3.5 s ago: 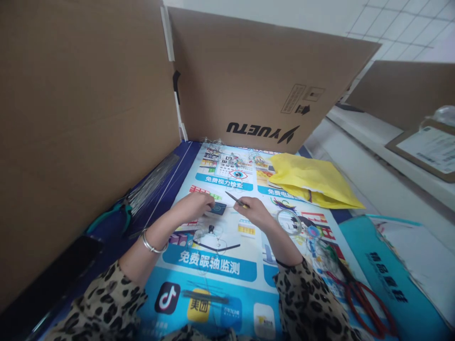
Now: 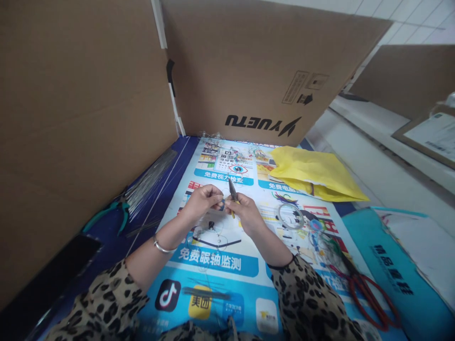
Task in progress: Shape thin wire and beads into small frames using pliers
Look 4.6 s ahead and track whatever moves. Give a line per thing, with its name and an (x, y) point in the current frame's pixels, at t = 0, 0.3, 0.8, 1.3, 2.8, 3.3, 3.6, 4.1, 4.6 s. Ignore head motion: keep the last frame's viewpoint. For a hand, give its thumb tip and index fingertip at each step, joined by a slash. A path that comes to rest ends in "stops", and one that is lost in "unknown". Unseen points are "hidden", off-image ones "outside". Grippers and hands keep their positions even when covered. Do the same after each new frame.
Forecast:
yellow-handled needle-nose pliers: (234, 196) (235, 197) (235, 196) (235, 196) (232, 207) (240, 204) (236, 207) stops
left hand: (225, 197)/(221, 198) (225, 197)/(221, 198) (225, 197)/(221, 199) (226, 199)/(221, 200) (226, 206)/(225, 211) (219, 190)/(215, 195) (217, 189)/(213, 194) (217, 192)/(214, 197) (219, 192)/(214, 198)
right hand: (226, 202)/(228, 202) (227, 202)/(228, 202) (227, 202)/(229, 201) (227, 201)/(229, 201) (226, 214)/(227, 215) (234, 206)/(233, 205) (239, 206)/(236, 202) (238, 206)/(234, 203) (239, 207)/(232, 204)

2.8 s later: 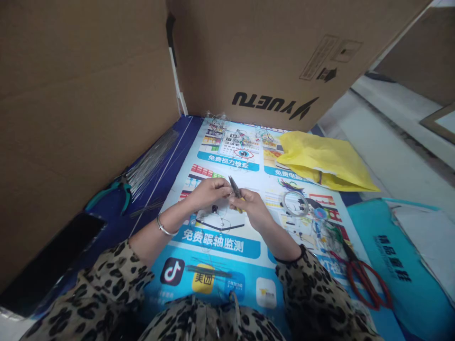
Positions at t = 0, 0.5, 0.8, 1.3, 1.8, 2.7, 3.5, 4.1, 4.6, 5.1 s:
thin silver wire piece: (230, 193) (226, 183) (223, 184) (221, 187) (219, 187) (220, 186) (222, 185) (218, 190) stops
left hand: (232, 190)/(230, 196) (225, 173)/(221, 179) (222, 172)/(218, 178) (223, 176)/(219, 181) (225, 176)/(219, 181) (224, 176)/(219, 180) (224, 175)/(220, 180) (223, 179)/(219, 184) (225, 183)/(220, 187) (226, 183)/(220, 187)
right hand: (231, 199)/(231, 200) (240, 191)/(239, 190) (245, 191)/(242, 187) (244, 191)/(239, 188) (245, 192)/(238, 189) (241, 192)/(238, 189) (236, 195)/(234, 192) stops

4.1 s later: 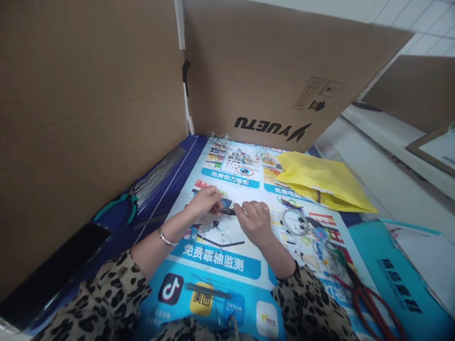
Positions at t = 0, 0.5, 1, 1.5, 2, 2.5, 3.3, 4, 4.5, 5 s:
yellow-handled needle-nose pliers: (235, 212) (234, 213) (234, 214) (234, 214) (235, 213) (237, 219) (244, 218) (245, 226) (244, 231) (242, 229)
thin silver wire piece: (220, 206) (219, 207) (218, 208) (218, 208) (220, 204) (225, 208) (228, 207) (225, 212) (223, 222) (221, 220)
left hand: (224, 195)/(220, 199) (227, 198)/(221, 202) (227, 198)/(222, 203) (227, 199)/(221, 203) (226, 198)/(221, 201) (225, 208)/(225, 208) (227, 206)/(227, 210) (222, 207)/(222, 210) (219, 217)/(217, 219) (218, 215)/(211, 218)
right hand: (239, 210)/(235, 206) (238, 211)/(233, 207) (238, 211)/(233, 208) (238, 211)/(233, 208) (237, 210)/(234, 207) (233, 219)/(233, 219) (239, 220)/(238, 216) (242, 227)/(242, 224) stops

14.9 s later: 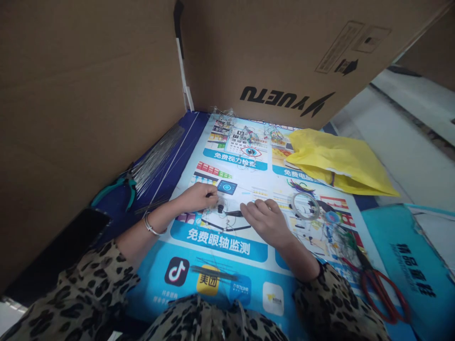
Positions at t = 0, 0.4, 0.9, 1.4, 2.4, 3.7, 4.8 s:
left hand: (216, 199)/(212, 204) (215, 199)/(212, 204) (216, 199)/(212, 204) (216, 199)/(212, 204) (217, 200)/(215, 200) (225, 204)/(226, 208) (225, 207)/(228, 208)

